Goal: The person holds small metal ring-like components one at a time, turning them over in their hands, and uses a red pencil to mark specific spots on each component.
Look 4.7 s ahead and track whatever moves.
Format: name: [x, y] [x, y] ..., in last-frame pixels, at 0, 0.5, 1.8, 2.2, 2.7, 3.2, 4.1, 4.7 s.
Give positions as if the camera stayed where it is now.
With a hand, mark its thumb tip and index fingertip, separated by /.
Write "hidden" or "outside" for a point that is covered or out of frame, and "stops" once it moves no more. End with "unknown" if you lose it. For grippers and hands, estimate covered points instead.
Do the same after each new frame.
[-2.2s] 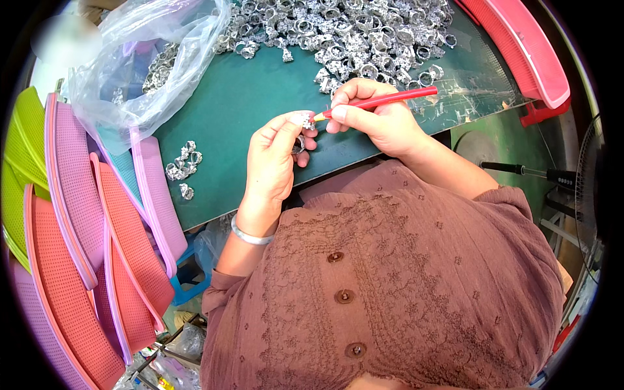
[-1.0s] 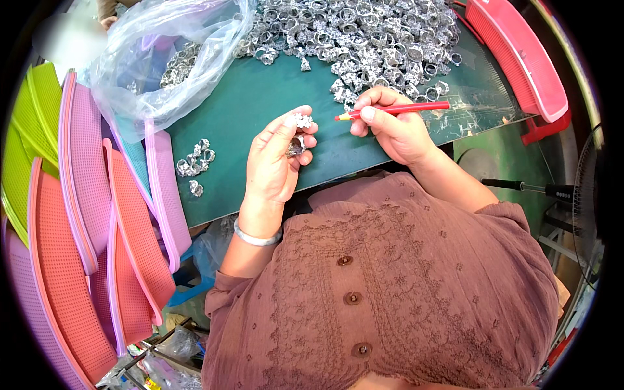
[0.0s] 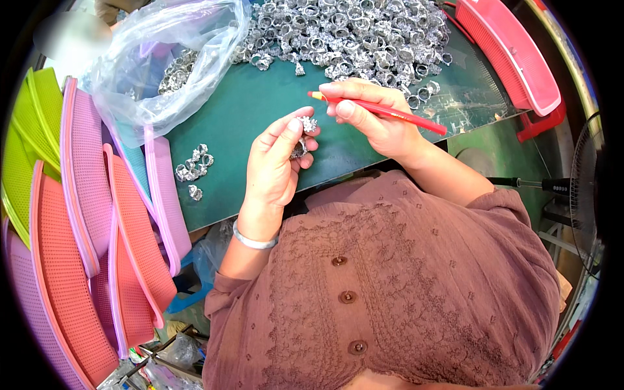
red pencil: [378, 110] [377, 107] [381, 105] [392, 96] [376, 120] [380, 118] [387, 113] [389, 113]
right hand: [338, 107]/[323, 93] [335, 116]/[328, 114] [340, 112]/[331, 109] [358, 96]/[342, 90] [336, 129]/[323, 100] [338, 117]/[328, 98] [345, 120]/[334, 114] [348, 120]/[334, 115]

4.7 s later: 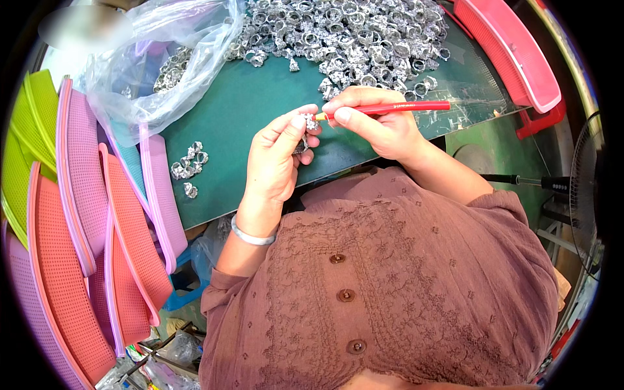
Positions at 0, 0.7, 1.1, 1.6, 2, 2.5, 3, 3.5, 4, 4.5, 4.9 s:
red pencil: [382, 108] [392, 95] [384, 114] [375, 119] [375, 119] [531, 57] [448, 65] [460, 75] stops
silver ornate metal ring: [311, 123] [308, 121] [310, 120] [313, 121] [318, 123] [507, 22] hidden hidden hidden hidden hidden
silver ornate metal ring: [300, 145] [297, 145] [300, 144] [302, 145] [307, 145] [288, 141] [167, 79] hidden hidden hidden hidden
left hand: [300, 118]/[314, 110] [298, 116]/[310, 109] [298, 115]/[311, 107] [300, 116]/[313, 107] [305, 115]/[318, 108] [290, 113]/[301, 110] [162, 67]/[165, 57] [201, 63]/[199, 54] [295, 100]/[298, 92] [301, 115]/[303, 104] [298, 111]/[302, 99]
right hand: [341, 116]/[327, 111] [358, 93]/[340, 85] [346, 114]/[331, 93] [335, 124]/[321, 98] [334, 122]/[322, 100] [511, 30]/[511, 17] [458, 49]/[449, 36] [410, 75]/[398, 64] [373, 87]/[371, 83] [376, 90]/[363, 83] [334, 88]/[321, 83]

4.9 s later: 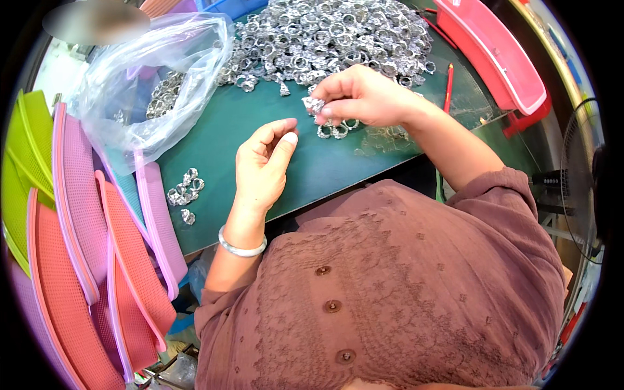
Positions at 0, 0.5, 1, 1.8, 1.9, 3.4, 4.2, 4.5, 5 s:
silver ornate metal ring: [316, 106] [260, 123] [266, 122] [267, 123] [267, 123] [265, 126] [259, 140] [258, 153] [259, 160]
silver ornate metal ring: [285, 90] [285, 90] [285, 90] [285, 90] [285, 90] [285, 90] [285, 90] [277, 95] [263, 106]
left hand: [292, 135]/[295, 123] [258, 136]/[260, 124] [265, 133]/[266, 124] [266, 135]/[264, 126] [266, 135]/[264, 126] [267, 136]/[265, 124] [255, 140]/[260, 123] [253, 146]/[261, 127] [255, 135]/[263, 125]
right hand: [326, 112]/[313, 106] [269, 129]/[265, 131] [274, 127]/[271, 131] [274, 129]/[272, 133] [274, 129]/[272, 133] [279, 134]/[273, 131] [298, 80]/[290, 76] [298, 88]/[288, 88] [276, 110]/[274, 108]

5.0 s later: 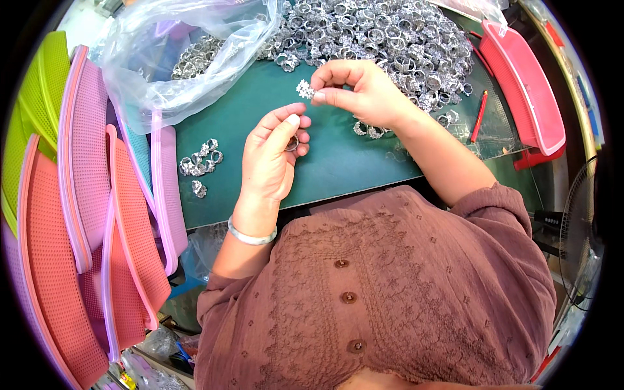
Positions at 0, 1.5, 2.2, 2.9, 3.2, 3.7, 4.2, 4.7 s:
silver ornate metal ring: [305, 90] [305, 104] [300, 109] [289, 133] [300, 138] hidden hidden hidden
silver ornate metal ring: hidden hidden hidden hidden [319, 101] [311, 112] stops
left hand: [292, 118]/[301, 109] [299, 114]/[300, 108] [292, 110]/[302, 104] [282, 115]/[296, 110] [300, 117]/[311, 114] [312, 123]/[312, 116] stops
right hand: [319, 96]/[316, 94] [318, 112]/[310, 106] [326, 100]/[318, 87] [358, 102]/[356, 99] [337, 109]/[331, 104] [325, 112]/[322, 104] [325, 115]/[318, 103] [326, 121]/[316, 105]

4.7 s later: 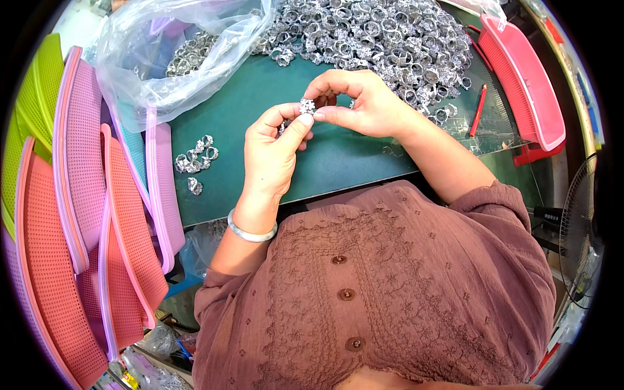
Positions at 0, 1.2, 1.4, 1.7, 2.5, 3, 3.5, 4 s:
silver ornate metal ring: [307, 106] [291, 108] [290, 114] hidden hidden hidden hidden hidden
left hand: [308, 117]/[307, 109] [284, 109]/[299, 101] [280, 113]/[297, 99] [274, 112]/[293, 101] [309, 115]/[310, 115] stops
right hand: [321, 115]/[311, 99] [333, 85]/[321, 75] [350, 76]/[336, 76] [364, 99]/[357, 100] [327, 117]/[316, 104] [322, 118]/[311, 99] stops

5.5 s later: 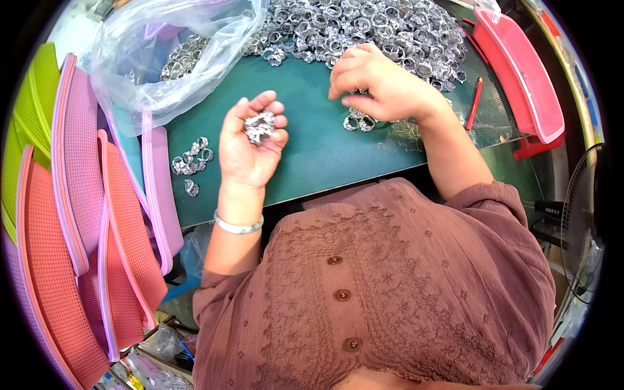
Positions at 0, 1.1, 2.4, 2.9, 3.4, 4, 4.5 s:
silver ornate metal ring: hidden [322, 103] hidden hidden [288, 130] [253, 137] [246, 137]
left hand: [242, 100]/[269, 93] [311, 110]/[318, 104] [283, 135]/[284, 141] [286, 134]/[286, 141] [286, 133]/[288, 138] [244, 147]/[252, 138] [238, 148]/[244, 138]
right hand: [353, 100]/[338, 96] [337, 109]/[323, 93] [296, 149]/[275, 136] [293, 147]/[278, 133] [294, 143]/[280, 131] [261, 147]/[251, 131] [255, 149]/[238, 128]

